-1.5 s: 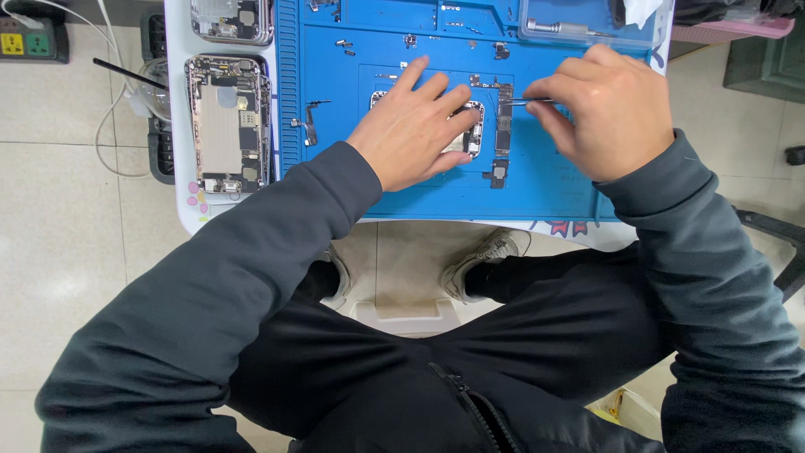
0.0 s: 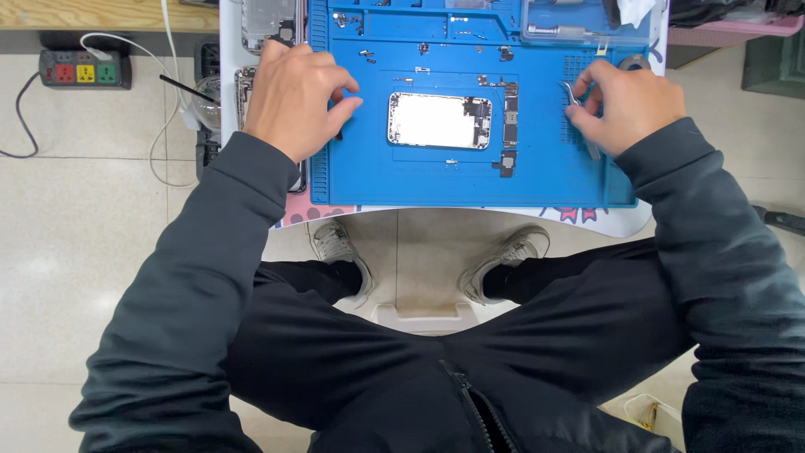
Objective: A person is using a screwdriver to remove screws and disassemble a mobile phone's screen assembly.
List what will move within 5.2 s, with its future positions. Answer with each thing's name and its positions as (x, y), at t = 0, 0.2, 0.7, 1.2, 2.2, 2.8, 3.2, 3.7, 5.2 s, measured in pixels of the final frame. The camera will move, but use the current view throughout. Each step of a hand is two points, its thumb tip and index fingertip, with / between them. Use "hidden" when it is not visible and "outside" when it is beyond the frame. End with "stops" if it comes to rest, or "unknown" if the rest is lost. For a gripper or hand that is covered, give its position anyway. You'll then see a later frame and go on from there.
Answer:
small black phone speaker module: (507, 164) (507, 164) (507, 164) (505, 165) (506, 165) (505, 164) (505, 165) (505, 164) (505, 136)
left hand: (361, 96)/(351, 95) (381, 96)/(370, 92) (441, 131)/(433, 126) (458, 126)/(462, 109) (461, 126)/(457, 114) (463, 134)/(467, 114) (463, 137)/(465, 113) (462, 137)/(464, 112) (464, 114)/(455, 117)
right hand: (572, 106)/(583, 95) (574, 106)/(586, 96) (513, 166)/(519, 150) (510, 176)/(512, 154) (509, 176)/(511, 152) (508, 175)/(512, 150) (507, 177)/(511, 152) (506, 175)/(515, 154) (505, 143)/(515, 136)

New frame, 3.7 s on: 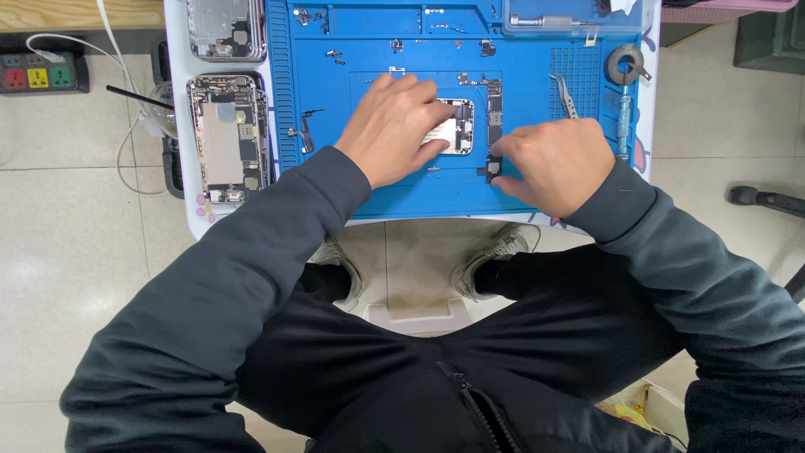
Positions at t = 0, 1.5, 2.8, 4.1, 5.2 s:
small black phone speaker module: (493, 167) (491, 143) (474, 101) (460, 111) (457, 112)
left hand: (446, 141)/(447, 114) (446, 117)/(437, 120) (458, 90)/(460, 112) (431, 121)/(437, 110) (436, 119)/(441, 118)
right hand: (494, 179)/(502, 156) (492, 150)/(502, 142) (473, 116)/(481, 92) (472, 116)/(473, 106) (469, 115)/(464, 109)

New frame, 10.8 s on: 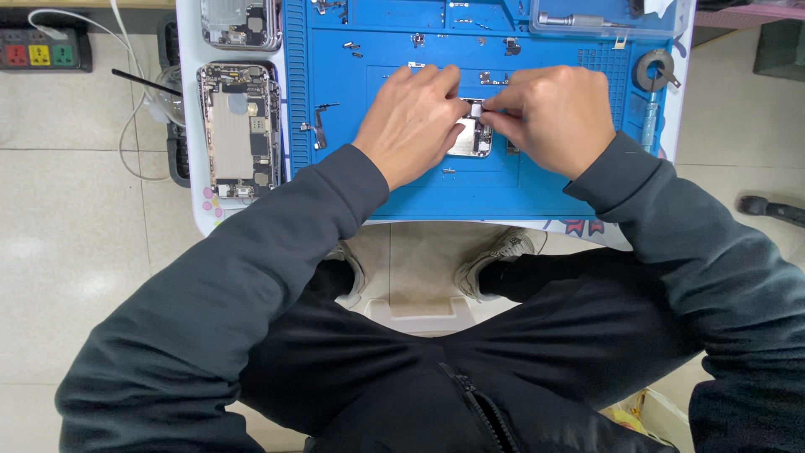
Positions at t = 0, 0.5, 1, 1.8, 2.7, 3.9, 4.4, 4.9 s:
left hand: (463, 127)/(458, 115) (462, 107)/(446, 122) (457, 104)/(442, 123) (447, 114)/(454, 121) (453, 113)/(460, 112) (465, 130)/(467, 121) (464, 133)/(455, 129) (465, 129)/(461, 129)
right hand: (484, 112)/(488, 108) (489, 112)/(494, 123) (472, 124)/(490, 119) (486, 109)/(506, 134) (491, 137)/(491, 115) (509, 122)/(503, 91) (502, 132)/(500, 110) (494, 138)/(498, 107)

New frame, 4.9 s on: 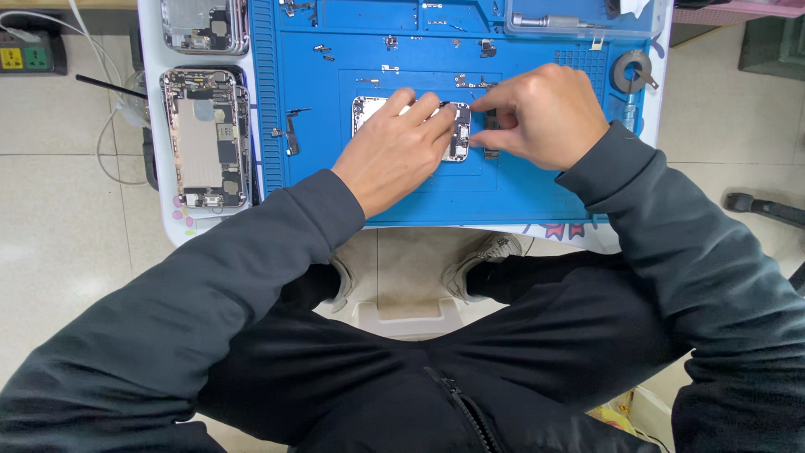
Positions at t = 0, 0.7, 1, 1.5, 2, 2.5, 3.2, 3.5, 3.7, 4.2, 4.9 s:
light blue precision screwdriver: (628, 117) (628, 117) (628, 117) (628, 117) (628, 138) (655, 148) (697, 101) (683, 101) (675, 104) (677, 95) (667, 136)
left hand: (440, 132)/(437, 132) (433, 137)/(426, 133) (435, 125)/(432, 128) (424, 121)/(428, 129) (427, 113)/(434, 120) (427, 105)/(449, 115) (461, 150)/(447, 176) (472, 162)/(451, 171) (459, 147)/(446, 177) (471, 151)/(457, 179) (477, 137)/(486, 144)
right hand: (472, 140)/(476, 108) (476, 141)/(474, 124) (476, 142)/(468, 120) (634, 80)/(655, 84) (631, 104)/(644, 133) (659, 132)/(672, 159) (679, 76)/(662, 75) (672, 72)/(645, 76) (662, 74)/(637, 70) (659, 63)/(635, 53) (650, 112)/(579, 102)

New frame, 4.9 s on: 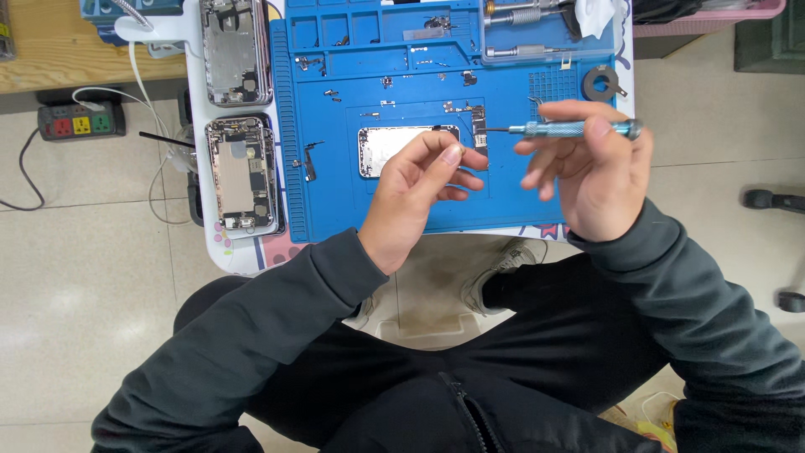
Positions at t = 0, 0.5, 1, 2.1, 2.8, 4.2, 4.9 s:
light blue precision screwdriver: (570, 130) (566, 151) (559, 160) (557, 157) (548, 147) (473, 120) (468, 122)
left hand: (455, 150)/(465, 155) (464, 156)/(474, 160) (465, 153)/(479, 155) (469, 154)/(482, 141) (467, 154)/(480, 143) (427, 178)/(431, 153) (431, 181)/(428, 148)
right hand: (592, 117)/(541, 115) (526, 141)/(533, 146) (523, 150)/(524, 148) (520, 147)/(524, 143) (516, 137)/(517, 138) (456, 127)/(471, 145) (455, 130)/(464, 130)

